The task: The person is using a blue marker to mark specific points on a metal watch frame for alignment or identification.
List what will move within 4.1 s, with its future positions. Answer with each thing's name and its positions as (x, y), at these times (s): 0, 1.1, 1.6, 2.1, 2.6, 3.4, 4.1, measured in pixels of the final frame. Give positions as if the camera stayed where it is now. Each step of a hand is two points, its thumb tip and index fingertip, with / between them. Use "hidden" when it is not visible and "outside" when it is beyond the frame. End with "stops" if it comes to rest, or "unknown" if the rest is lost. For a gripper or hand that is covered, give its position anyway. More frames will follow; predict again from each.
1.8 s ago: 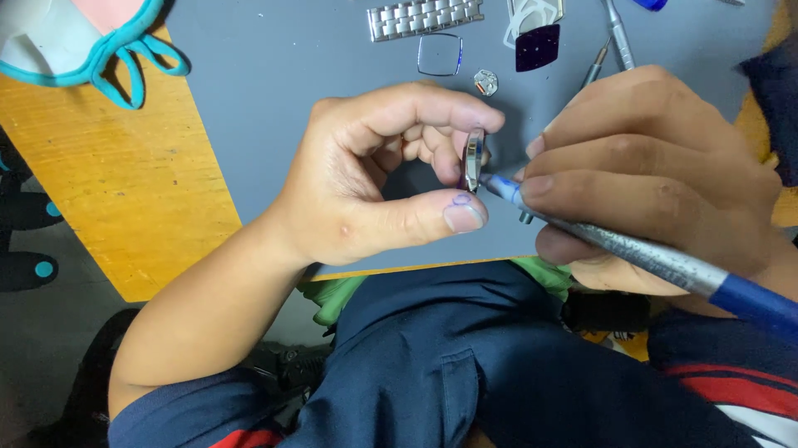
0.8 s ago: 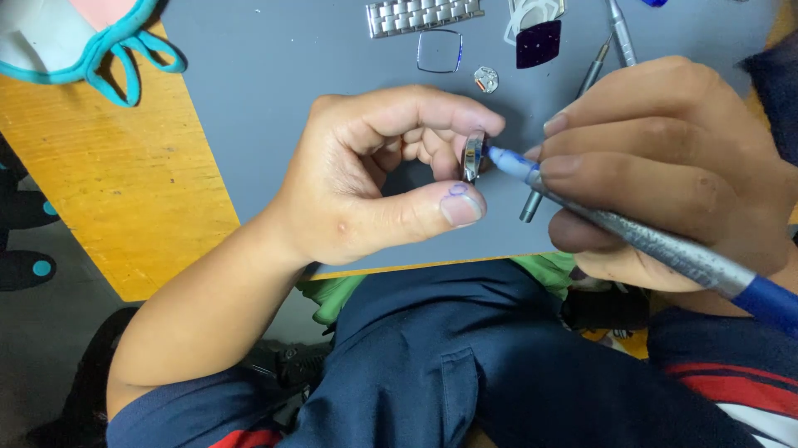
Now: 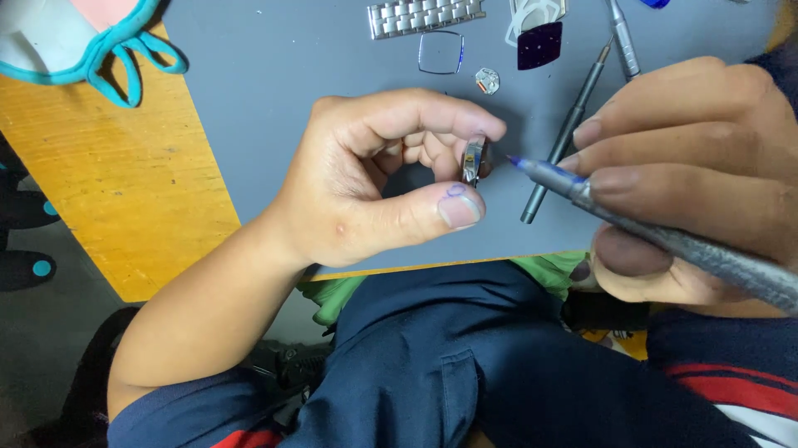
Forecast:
metal watch case frame: (474, 159) (474, 161) (476, 160) (473, 158) (468, 156) (476, 167) (490, 190)
blue and silver marker: (680, 243) (673, 249) (679, 238) (673, 257) (699, 202) (555, 147) (578, 142)
left hand: (477, 204)/(492, 133) (479, 208)/(491, 134) (482, 218)/(494, 121) (483, 216)/(491, 122) (448, 165)/(498, 116) (460, 134)/(475, 191) (466, 185)/(529, 184)
right hand: (589, 241)/(612, 184) (557, 231)/(566, 171) (588, 242)/(590, 176) (560, 247)/(555, 186) (592, 210)/(696, 210) (465, 192)/(520, 161) (473, 268)/(548, 148)

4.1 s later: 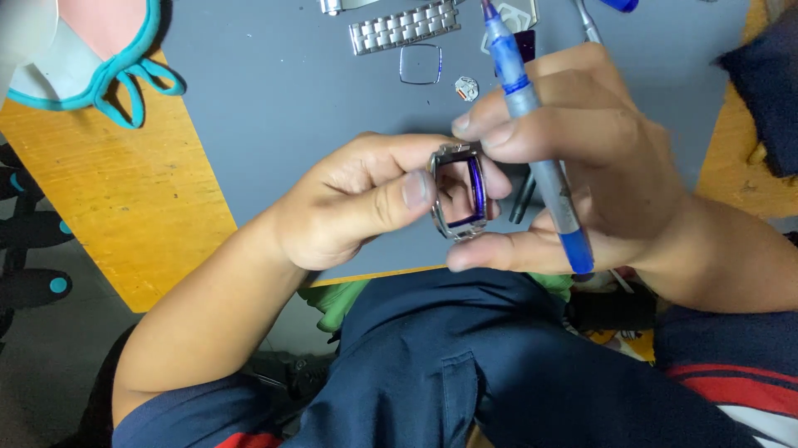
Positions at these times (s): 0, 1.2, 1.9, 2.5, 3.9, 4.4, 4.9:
metal watch case frame: (458, 190) (440, 155) (455, 160) (463, 170) (461, 174) (465, 179) (466, 182)
blue and silver marker: (536, 143) (707, 147) (660, 224) (656, 231) (664, 235) (665, 242) (654, 252)
left hand: (429, 186)/(497, 184) (454, 216)/(429, 89) (474, 212)/(454, 101) (482, 215)/(466, 109) (479, 214)/(467, 116) (479, 210)/(475, 135) (482, 210)/(478, 134)
right hand: (451, 266)/(505, 149) (643, 162)/(632, 105) (570, 225)/(552, 159) (554, 214)/(551, 157) (558, 230)/(547, 169) (559, 241)/(543, 175) (541, 246)/(538, 185)

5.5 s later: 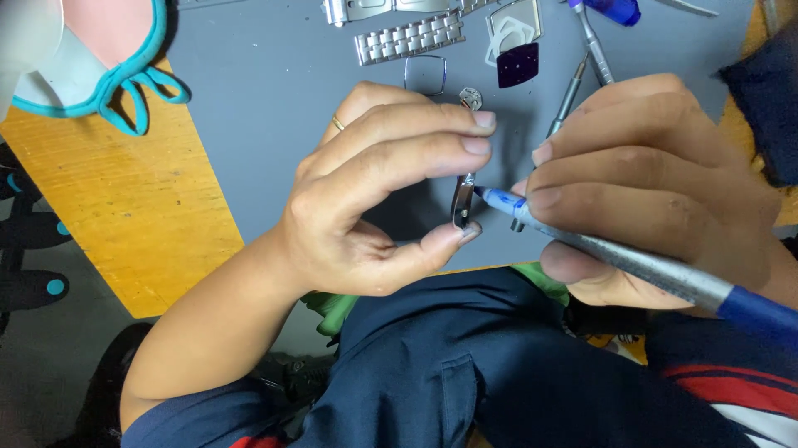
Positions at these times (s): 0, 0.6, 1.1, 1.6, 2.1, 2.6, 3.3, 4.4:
metal watch case frame: (464, 195) (464, 190) (465, 190) (467, 189) (458, 176) (442, 193) (425, 197) (465, 222)
blue and silver marker: (651, 268) (675, 231) (665, 244) (701, 193) outside (765, 216) (729, 244) (715, 308)
left hand: (473, 219)/(474, 154) (482, 233)/(468, 144) (485, 233)/(468, 140) (484, 247)/(465, 129) (462, 234)/(430, 134) (451, 250)/(414, 146) (447, 251)/(407, 145) (482, 259)/(469, 175)
right hand: (545, 269)/(544, 202) (598, 233)/(602, 178) (579, 248)/(569, 181) (655, 171)/(651, 135) (751, 231)/(706, 156) (644, 198)/(669, 147) (629, 225)/(642, 165) (611, 285)/(604, 241)

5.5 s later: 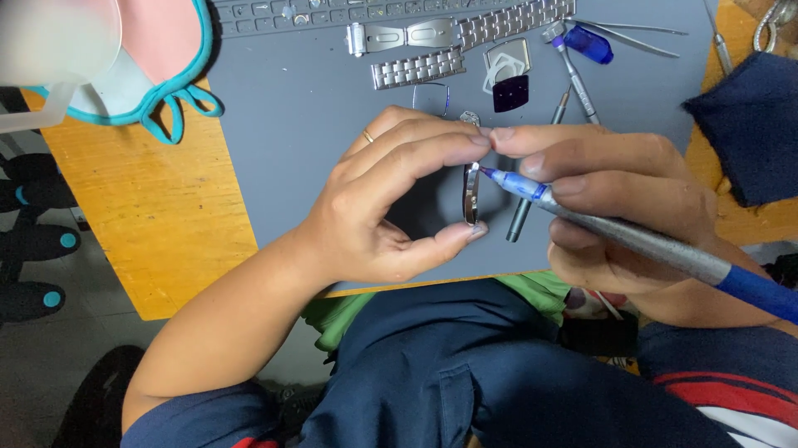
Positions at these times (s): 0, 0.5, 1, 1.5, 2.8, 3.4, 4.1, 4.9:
blue and silver marker: (651, 243) (652, 242) (651, 242) (647, 233) (640, 244) (639, 248) (638, 247) (634, 241)
left hand: (485, 224)/(477, 151) (485, 224)/(477, 151) (482, 224)/(478, 148) (482, 224)/(478, 148) (484, 219)/(479, 143) (482, 220)/(474, 140) stops
right hand: (561, 229)/(568, 190) (563, 230)/(564, 190) (563, 230)/(569, 186) (570, 229)/(567, 190) (558, 236)/(556, 211) (550, 233)/(556, 214) (538, 232)/(552, 214) (552, 222)/(562, 199)

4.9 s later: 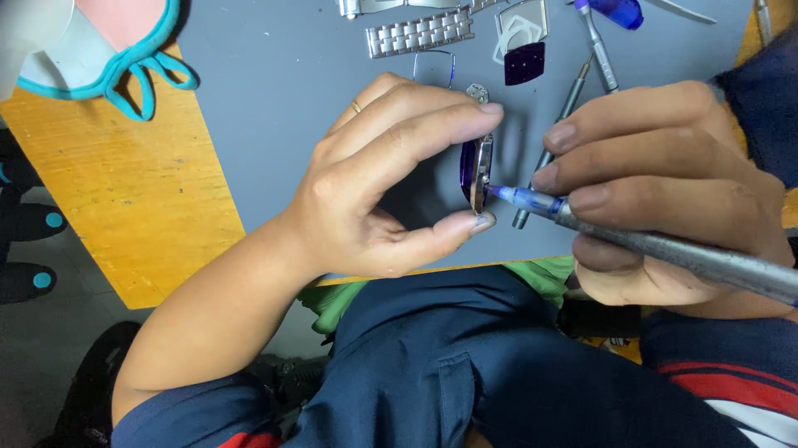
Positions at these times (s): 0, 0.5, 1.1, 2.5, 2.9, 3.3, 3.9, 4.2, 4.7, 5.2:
left hand: (489, 213)/(490, 120) (488, 216)/(486, 119) (483, 213)/(483, 121) (483, 218)/(486, 121) (486, 214)/(487, 123) (489, 218)/(488, 126) (486, 208)/(495, 132) stops
right hand: (573, 223)/(587, 197) (565, 221)/(588, 196) (570, 238)/(581, 205) (572, 250)/(583, 215) (570, 221)/(587, 203) (582, 239)/(595, 201) (580, 225)/(596, 196) (573, 232)/(593, 195) (581, 209)/(593, 194) (582, 232)/(595, 202)

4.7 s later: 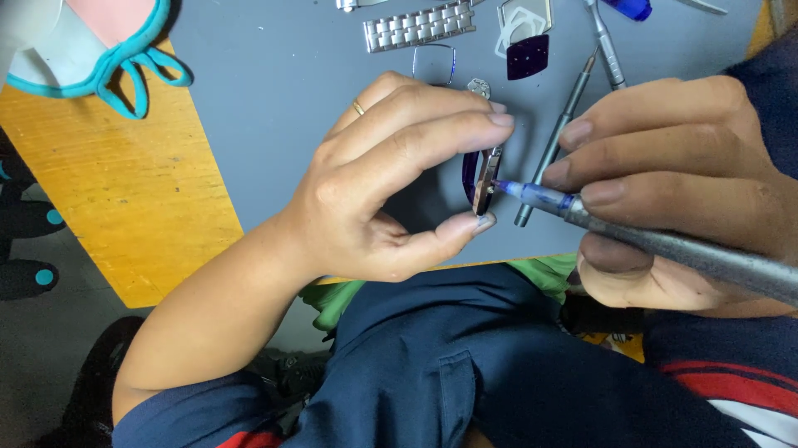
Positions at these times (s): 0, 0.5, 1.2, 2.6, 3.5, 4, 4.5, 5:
blue and silver marker: (676, 246) (675, 252) (681, 240) (673, 254) (678, 236) (683, 240) outside outside
left hand: (483, 216)/(502, 129) (483, 215)/(497, 133) (484, 218)/(503, 132) (483, 221)/(501, 136) (484, 224)/(502, 138) (486, 216)/(494, 136) (497, 224)/(480, 113) (494, 230)/(469, 124)
right hand: (587, 207)/(600, 192) (588, 232)/(602, 201) (601, 205)/(604, 186) (588, 236)/(597, 205) (598, 201)/(610, 182) (590, 220)/(638, 195) (663, 239)/(660, 189) (780, 203)/(772, 136)

